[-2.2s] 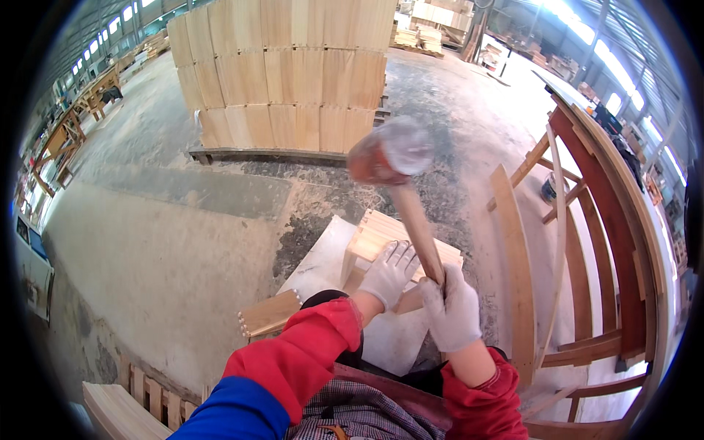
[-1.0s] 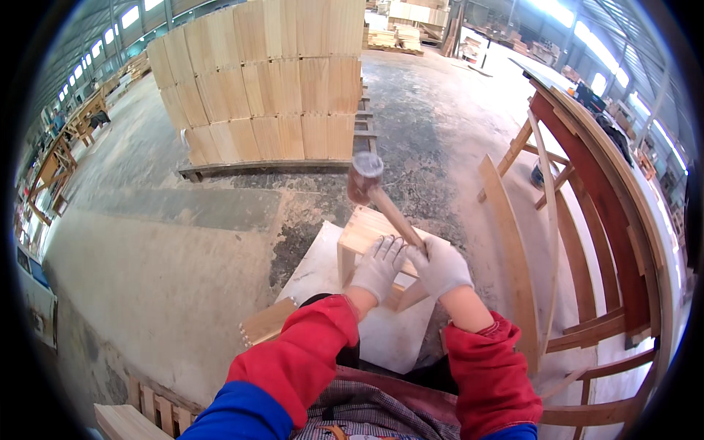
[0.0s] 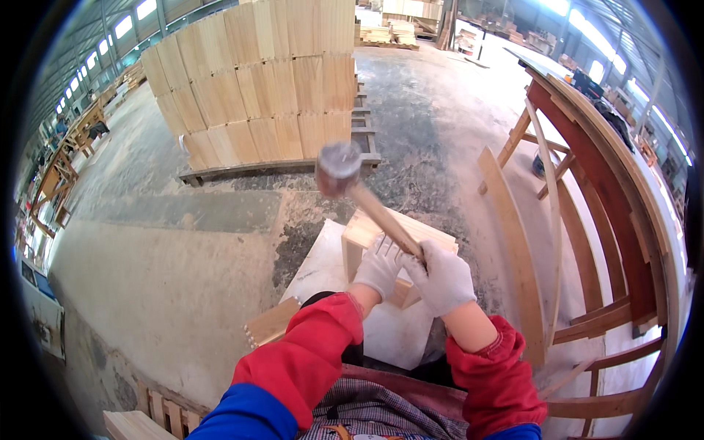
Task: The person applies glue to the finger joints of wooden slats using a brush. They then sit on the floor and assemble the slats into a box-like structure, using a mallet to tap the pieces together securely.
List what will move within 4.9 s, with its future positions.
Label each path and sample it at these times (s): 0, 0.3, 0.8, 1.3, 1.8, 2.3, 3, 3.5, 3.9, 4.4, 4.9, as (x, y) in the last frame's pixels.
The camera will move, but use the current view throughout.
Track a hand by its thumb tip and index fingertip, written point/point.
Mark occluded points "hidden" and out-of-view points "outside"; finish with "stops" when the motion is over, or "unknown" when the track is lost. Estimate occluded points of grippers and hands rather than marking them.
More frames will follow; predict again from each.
red-headed mallet with wooden handle: (364, 198) (385, 213) (391, 197) (398, 215) (549, 208) (500, 242) (463, 280) (494, 297) (438, 279) (463, 271) (509, 264)
finger-jointed wooden box frame: (396, 255) (399, 254) (393, 250) (400, 251) (398, 250) (399, 248) (398, 246) (402, 245) (354, 243) (341, 233) (402, 259)
left hand: (396, 268)/(403, 245) (398, 264)/(403, 242) (394, 264)/(404, 239) (393, 264)/(404, 241) (394, 256)/(410, 231) (394, 250)/(410, 225) (394, 248)/(409, 223) (402, 282)/(404, 255) (402, 287)/(390, 274) (350, 234)/(347, 236) (328, 258)/(345, 256)
right hand: (408, 261)/(421, 257) (415, 257)/(428, 257) (421, 240)/(430, 241) (417, 256)/(429, 261) (532, 275)/(539, 262) (501, 298)/(510, 290) (466, 324)/(476, 324) (488, 301)/(488, 309) (442, 313)/(437, 316) (455, 296)/(454, 299) (493, 289)/(491, 293)

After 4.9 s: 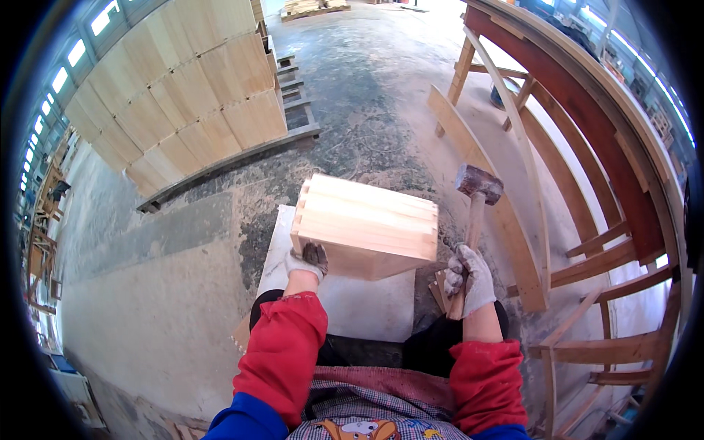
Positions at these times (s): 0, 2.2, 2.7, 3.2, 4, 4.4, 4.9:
red-headed mallet with wooden handle: (476, 214) (439, 196) (457, 194) (465, 203) (421, 203) (424, 205) (401, 136)
finger-jointed wooden box frame: (363, 229) hidden hidden (341, 240) (343, 233) (346, 237) (349, 235)
right hand: (463, 246)/(462, 251) (459, 249)/(469, 238) (472, 258)/(480, 250) (475, 276)/(483, 267) (437, 252)/(451, 248) (437, 254)/(449, 250) (429, 240)/(431, 227)

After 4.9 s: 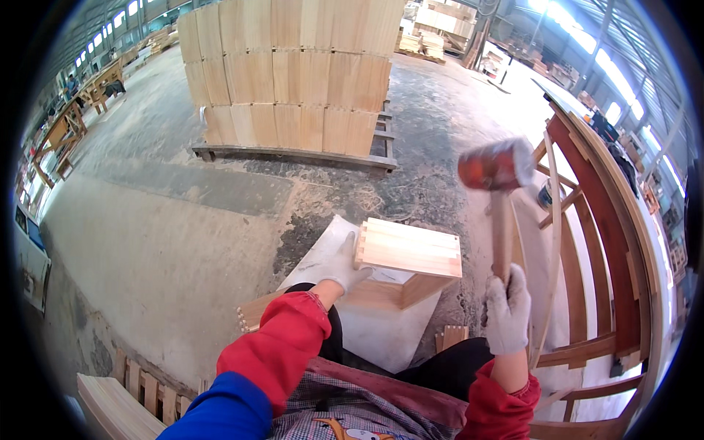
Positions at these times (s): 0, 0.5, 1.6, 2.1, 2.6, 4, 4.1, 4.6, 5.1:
red-headed mallet with wooden handle: (500, 207) (426, 224) (426, 189) (431, 179) (426, 195) (401, 246) (399, 247) (507, 303) hidden
left hand: (370, 270)/(349, 233) (369, 264)/(361, 240) (365, 254)/(364, 247) (366, 258)/(363, 245) (367, 258)/(364, 245) (363, 259)/(357, 251) (361, 255)/(355, 248) (346, 245)/(346, 228) (340, 231)/(341, 214)
right hand: (492, 283)/(494, 276) (444, 279)/(454, 279) (436, 247)/(446, 243) (433, 239)/(443, 239) (436, 266)/(448, 263) (413, 293)/(426, 293) (411, 298)/(423, 297) (483, 377)/(479, 367) unknown

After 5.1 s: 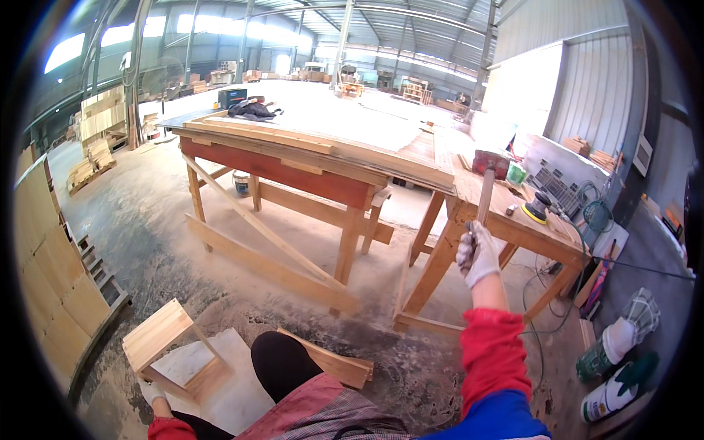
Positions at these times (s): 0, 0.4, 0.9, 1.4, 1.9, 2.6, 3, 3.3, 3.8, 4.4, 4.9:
finger-jointed wooden box frame: (176, 352) (176, 354) (177, 351) (177, 351) (177, 351) (177, 351) (177, 351) (177, 351) (177, 351) (173, 351) (177, 369)
black-handled claw hammer: hidden hidden hidden outside outside outside (204, 400) (245, 367) (251, 378) (252, 380) (259, 364)
right hand: (473, 224)/(468, 228) (490, 211)/(479, 217) (342, 260)/(337, 264) (231, 280)/(227, 281) (247, 276)/(245, 278) (235, 303)/(231, 303) (212, 401)/(202, 399) (235, 358)/(240, 367) (245, 375)/(249, 378) (247, 378)/(251, 380) (254, 357)/(253, 361)

